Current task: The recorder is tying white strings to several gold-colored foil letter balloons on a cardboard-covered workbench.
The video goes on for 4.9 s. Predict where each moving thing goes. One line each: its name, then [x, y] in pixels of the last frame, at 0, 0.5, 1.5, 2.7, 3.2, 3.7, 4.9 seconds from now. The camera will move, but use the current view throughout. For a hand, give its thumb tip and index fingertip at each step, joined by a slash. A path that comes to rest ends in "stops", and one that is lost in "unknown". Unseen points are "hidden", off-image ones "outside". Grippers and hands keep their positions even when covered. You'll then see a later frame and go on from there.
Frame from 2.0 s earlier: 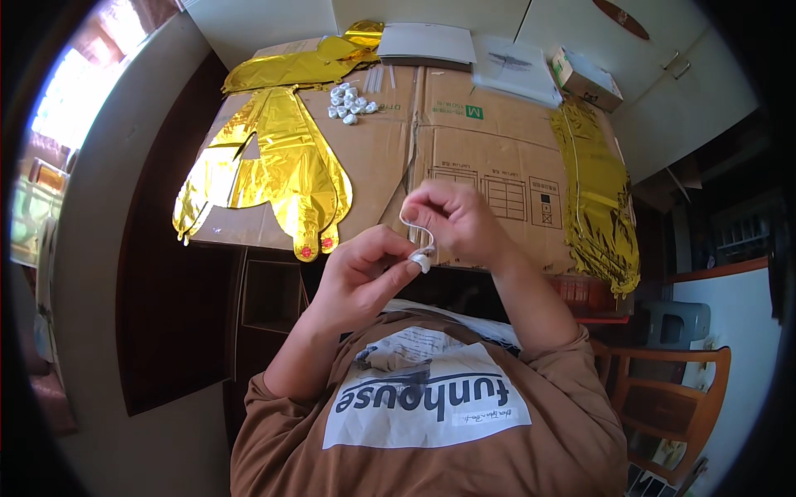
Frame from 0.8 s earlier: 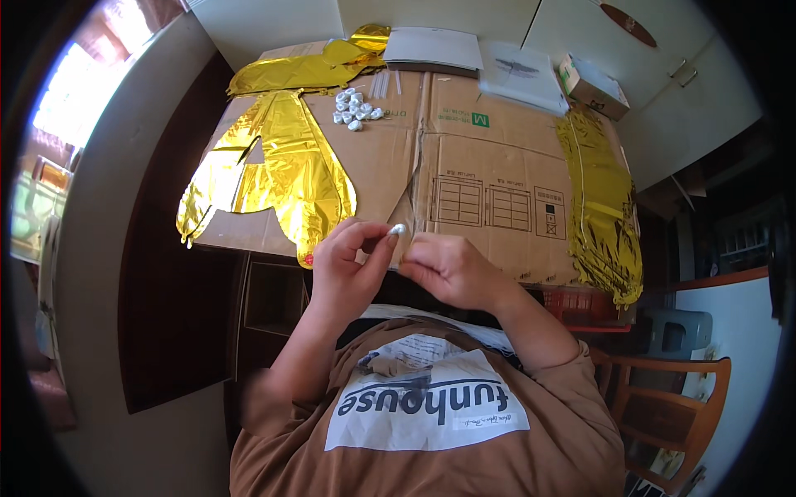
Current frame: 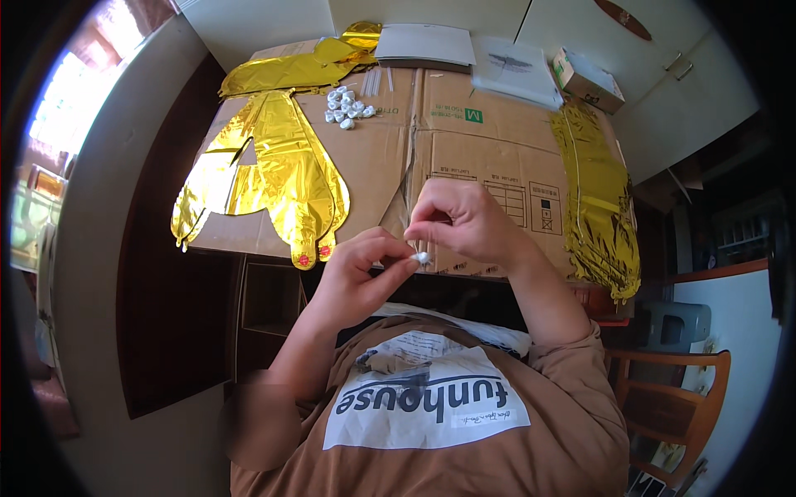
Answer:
white ribbon string: [422, 258] [415, 258] [401, 256] [363, 165] [362, 120] hidden hidden
left hand: [410, 261]/[408, 255] [406, 256]/[404, 248] [394, 258]/[396, 261] [354, 187]/[352, 174] [340, 213]/[337, 196] [346, 306]/[347, 300] [403, 315]/[402, 310]
right hand: [413, 237]/[421, 231] [413, 246]/[416, 233] [399, 234]/[377, 227] [373, 158]/[372, 157] [372, 124]/[371, 117] [420, 308]/[420, 305] [413, 307]/[417, 305]

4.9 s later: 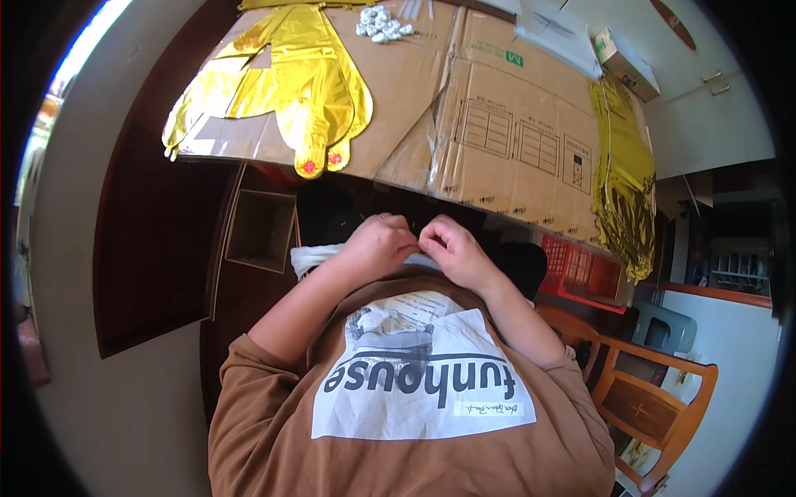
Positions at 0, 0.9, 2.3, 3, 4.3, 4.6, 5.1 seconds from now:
white ribbon string: hidden [438, 63] [489, 161] [380, 27] [482, 92] [493, 85] [516, 107]
left hand: [412, 249]/[411, 243] [432, 63]/[463, 52] [451, 145]/[466, 144] [380, 55]/[403, 69] [494, 104]/[508, 111] [501, 83]/[517, 90] [502, 105]/[519, 117]
right hand: [424, 242]/[427, 241] [466, 210]/[468, 207] [485, 115]/[498, 124] [457, 181]/[462, 178] [509, 81]/[507, 90] [515, 93]/[519, 103] [531, 76]/[530, 91]

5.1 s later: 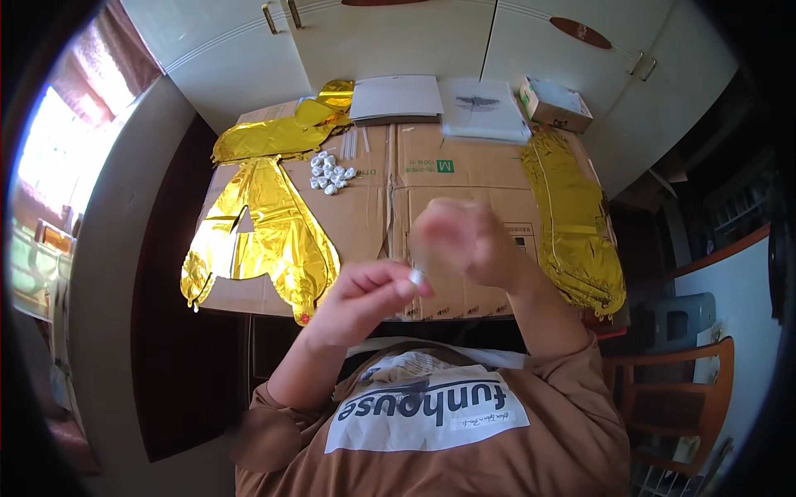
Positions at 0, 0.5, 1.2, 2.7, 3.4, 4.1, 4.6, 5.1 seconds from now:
white ribbon string: [415, 277] [412, 270] [406, 260] [405, 317] [408, 312] [405, 291] [408, 297] [405, 290]
left hand: [404, 282]/[420, 282] [403, 270]/[418, 267] [395, 265]/[410, 260] [391, 301]/[401, 307] [402, 312]/[409, 300] [393, 293]/[402, 286] [402, 300]/[399, 294] [403, 296]/[402, 289]
right hand: [422, 247]/[425, 256] [407, 260]/[418, 264] [408, 250]/[419, 250] [412, 326]/[418, 308] [415, 312]/[421, 304] [412, 285]/[412, 281] [404, 278]/[407, 277] [405, 292]/[412, 283]

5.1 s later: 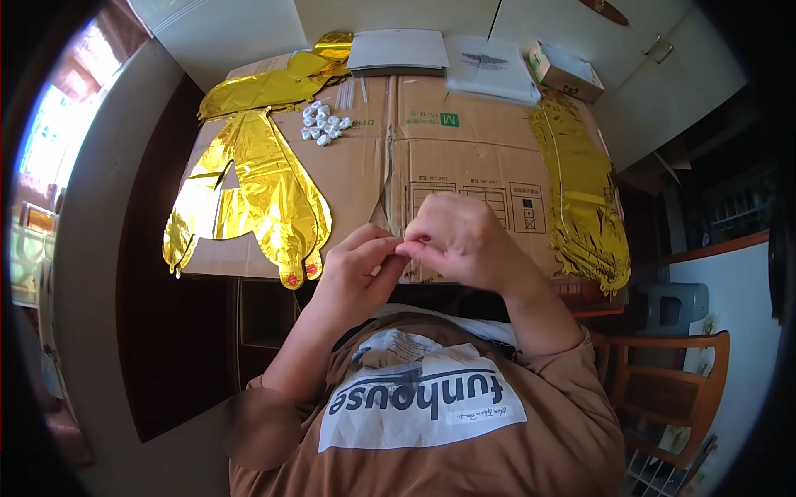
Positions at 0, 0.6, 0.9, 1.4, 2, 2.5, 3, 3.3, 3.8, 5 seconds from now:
white ribbon string: [407, 247] [403, 238] [401, 234] [376, 206] [354, 183] [341, 133] hidden hidden hidden hidden
left hand: [403, 254]/[403, 245] [395, 244]/[397, 237] [395, 245]/[395, 238] [388, 244]/[387, 236] [341, 206]/[336, 182] [316, 197]/[307, 180] [316, 125]/[311, 119] [300, 158]/[289, 151] [345, 312]/[344, 306] [376, 340]/[378, 334]
right hand: [407, 248]/[416, 237] [408, 248]/[413, 239] [406, 233]/[402, 230] [405, 239]/[406, 228] [360, 174]/[359, 172] [345, 130]/[347, 128] [336, 125]/[339, 120] [368, 155]/[369, 152] [401, 310]/[402, 303] [386, 327]/[385, 321]

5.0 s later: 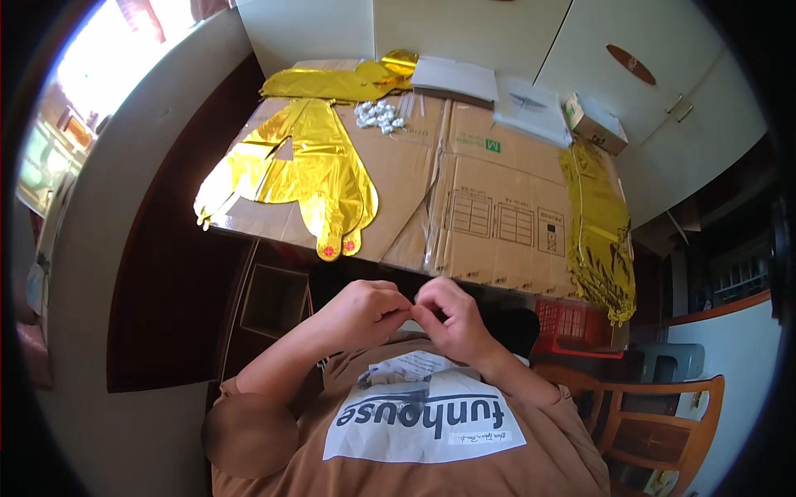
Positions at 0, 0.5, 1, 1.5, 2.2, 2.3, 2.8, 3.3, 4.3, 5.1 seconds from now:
white ribbon string: hidden [434, 299] [385, 245] [443, 304] [383, 251] [408, 231] [392, 220] [417, 275] [468, 267] [456, 239]
left hand: [406, 319]/[409, 313] [412, 304]/[411, 305] [383, 254]/[389, 250] [411, 299]/[422, 293] [393, 263]/[400, 265] [397, 241]/[403, 236] [394, 244]/[403, 234] [419, 282]/[430, 278] [444, 261]/[452, 255] [438, 242]/[446, 234]
right hand: [418, 307]/[416, 302] [442, 274]/[449, 275] [422, 307]/[427, 305] [435, 280]/[442, 280] [422, 279]/[426, 279] [427, 287]/[434, 287] [425, 287]/[429, 287] [443, 265]/[452, 268] [461, 257]/[465, 262] [458, 232]/[460, 238]

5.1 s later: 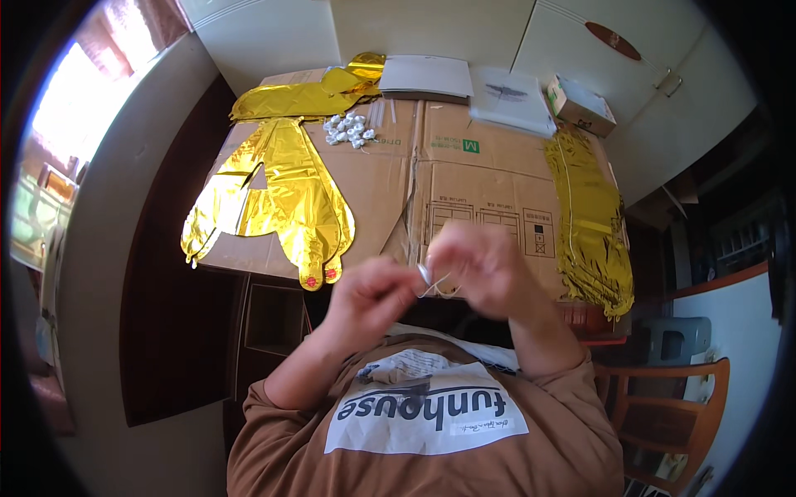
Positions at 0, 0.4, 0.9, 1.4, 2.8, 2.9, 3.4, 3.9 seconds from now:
white ribbon string: [424, 273] [400, 263] [425, 275] [395, 263] [406, 274] [405, 281] [408, 287] [399, 271]
left hand: [407, 275]/[414, 266] [405, 277]/[415, 272] [407, 280]/[416, 277] [394, 269]/[408, 265] [399, 284]/[403, 274] [400, 290]/[402, 284] [402, 292]/[405, 286] [393, 275]/[390, 269]
right hand: [422, 270]/[428, 273] [416, 276]/[425, 278] [412, 259]/[420, 259] [406, 263]/[414, 264] [404, 292]/[413, 263] [405, 297]/[414, 273] [418, 292]/[423, 284] [400, 295]/[405, 289]

